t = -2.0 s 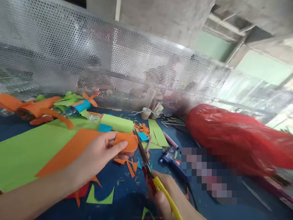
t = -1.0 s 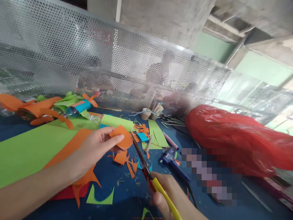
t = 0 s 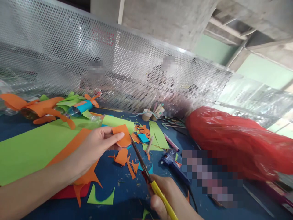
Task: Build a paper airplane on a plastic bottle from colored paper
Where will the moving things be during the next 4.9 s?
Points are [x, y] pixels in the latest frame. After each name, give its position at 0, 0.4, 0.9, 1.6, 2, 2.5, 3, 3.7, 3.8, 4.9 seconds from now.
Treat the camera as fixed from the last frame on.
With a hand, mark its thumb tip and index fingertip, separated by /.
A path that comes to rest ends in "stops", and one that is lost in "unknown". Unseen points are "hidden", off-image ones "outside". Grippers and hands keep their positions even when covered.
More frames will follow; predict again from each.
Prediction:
rounded orange paper piece: [122, 136] [123, 137] [126, 141] [126, 141] [126, 141] [127, 144] [129, 148] stops
left hand: [126, 133]/[125, 138] [127, 135]/[126, 138] [131, 140]/[131, 142] [130, 140]/[130, 143] [130, 140]/[130, 143] [130, 142]/[129, 146] [133, 147]/[134, 151] [132, 147]/[131, 153] [132, 147]/[130, 154] [133, 147]/[134, 153]
right hand: [149, 201]/[155, 199] [153, 205]/[150, 201] [153, 205]/[153, 203] [154, 202]/[154, 199] [153, 204]/[157, 201] [153, 206]/[152, 200] [153, 203]/[151, 199] [152, 199]/[155, 198] [152, 199]/[155, 198] [153, 204]/[153, 200]

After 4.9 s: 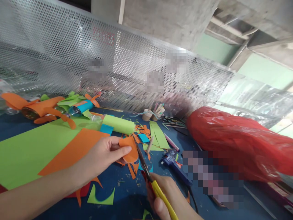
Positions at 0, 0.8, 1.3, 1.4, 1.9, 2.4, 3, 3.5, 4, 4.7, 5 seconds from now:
scissors with yellow and red handles: [149, 177] [151, 173] [148, 165] [146, 165] [146, 162] [146, 162] [146, 162] [146, 162] [146, 162] [144, 162] [144, 155]
rounded orange paper piece: [130, 149] [131, 154] [131, 153] [131, 160] [134, 179] [129, 168] [136, 182] [132, 202] stops
rounded orange paper piece: hidden hidden hidden hidden [123, 157] [121, 155] [125, 176] stops
left hand: [134, 148]/[135, 153] [136, 150]/[136, 156] [131, 152]/[131, 150] [132, 159]/[130, 151] [117, 158]/[118, 158] [116, 159]/[114, 163] [120, 184]/[122, 183] [119, 184]/[120, 188] [117, 182]/[121, 188] [121, 186]/[125, 186] [121, 187]/[124, 189]
right hand: [154, 204]/[153, 201] [148, 181]/[153, 193] [150, 167]/[153, 171] [147, 168]/[145, 161] [145, 177]/[138, 180] [133, 191]/[129, 171] [140, 177]/[137, 176] [137, 193]/[129, 193] [136, 189]/[128, 190] [146, 193]/[146, 175] [142, 175]/[145, 164]

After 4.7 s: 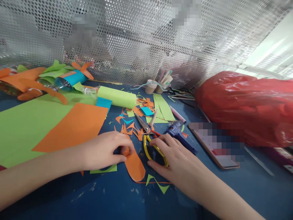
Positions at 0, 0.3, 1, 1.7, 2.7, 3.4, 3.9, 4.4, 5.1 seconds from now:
scissors with yellow and red handles: [149, 134] [149, 128] stops
blue hot glue gun: [178, 133] [178, 133] [184, 129] [193, 160] [162, 167] [158, 164] [158, 162] [160, 160] [164, 157]
rounded orange paper piece: [128, 147] [129, 146] [131, 148] [125, 138] stops
left hand: [125, 157]/[129, 157] [125, 158]/[128, 159] [135, 163]/[135, 167] [123, 129]/[120, 136] [123, 129]/[120, 138] [123, 130]/[122, 138] stops
right hand: [151, 161]/[151, 146] [146, 146]/[150, 136] [178, 139]/[182, 135] [188, 164]/[178, 174] [149, 171]/[160, 191] [147, 168]/[151, 184] [147, 169]/[153, 182] [149, 166]/[157, 182] [156, 179]/[155, 174]

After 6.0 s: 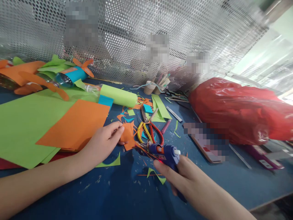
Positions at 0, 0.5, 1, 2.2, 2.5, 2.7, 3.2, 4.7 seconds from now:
blue hot glue gun: [164, 154] [168, 151] hidden [181, 144] stops
rounded orange paper piece: hidden hidden hidden [141, 142] [145, 138] [142, 147] [136, 153] [135, 154]
left hand: [126, 127]/[123, 136] [126, 128]/[125, 135] [125, 127]/[126, 134] [131, 146]/[140, 140] [127, 134]/[132, 139] [126, 131]/[130, 141] [128, 137]/[128, 141] [126, 144]/[128, 148]
right hand: [156, 161]/[160, 175] [160, 168]/[158, 170] unknown

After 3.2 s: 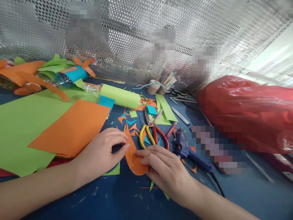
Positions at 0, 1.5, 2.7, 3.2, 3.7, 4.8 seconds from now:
rounded orange paper piece: [137, 163] [136, 163] [154, 135] [134, 162] [141, 163] [140, 164]
rounded orange paper piece: [130, 144] [131, 144] [136, 138] [134, 132] [143, 135] [142, 137]
left hand: [129, 142]/[129, 147] [127, 150]/[128, 155] [130, 131]/[126, 131] [131, 134]/[127, 120] [137, 150]/[132, 131] [135, 146]/[133, 135]
right hand: [145, 163]/[141, 168] [143, 163]/[138, 166] [154, 140]/[154, 138] [151, 157]/[146, 150] [145, 146]/[149, 139] [146, 145]/[151, 145]

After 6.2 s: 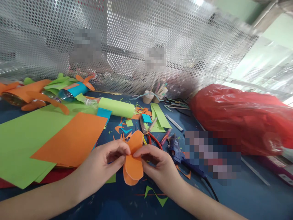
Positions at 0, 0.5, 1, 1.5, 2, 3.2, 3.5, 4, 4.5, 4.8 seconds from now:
rounded orange paper piece: [133, 170] [135, 170] [135, 172] [137, 174] [132, 176] [127, 166] [137, 174] [136, 173] [140, 158] [139, 160]
rounded orange paper piece: [136, 141] [133, 144] [132, 142] [133, 142] [133, 145] [135, 148] [138, 144] stops
left hand: [127, 155]/[130, 157] [129, 154]/[132, 152] [128, 156]/[132, 157] [128, 156]/[133, 158] [129, 159]/[131, 159] [127, 144]/[129, 146] [129, 151]/[132, 144] [131, 159]/[134, 154] [133, 153]/[129, 152] [133, 152]/[129, 152]
right hand: [136, 159]/[134, 158] [135, 154]/[138, 151] [136, 156]/[136, 156] [137, 159]/[135, 158] [134, 160]/[139, 151] [131, 170]/[133, 153] [137, 152]/[142, 156] [137, 154]/[140, 152] stops

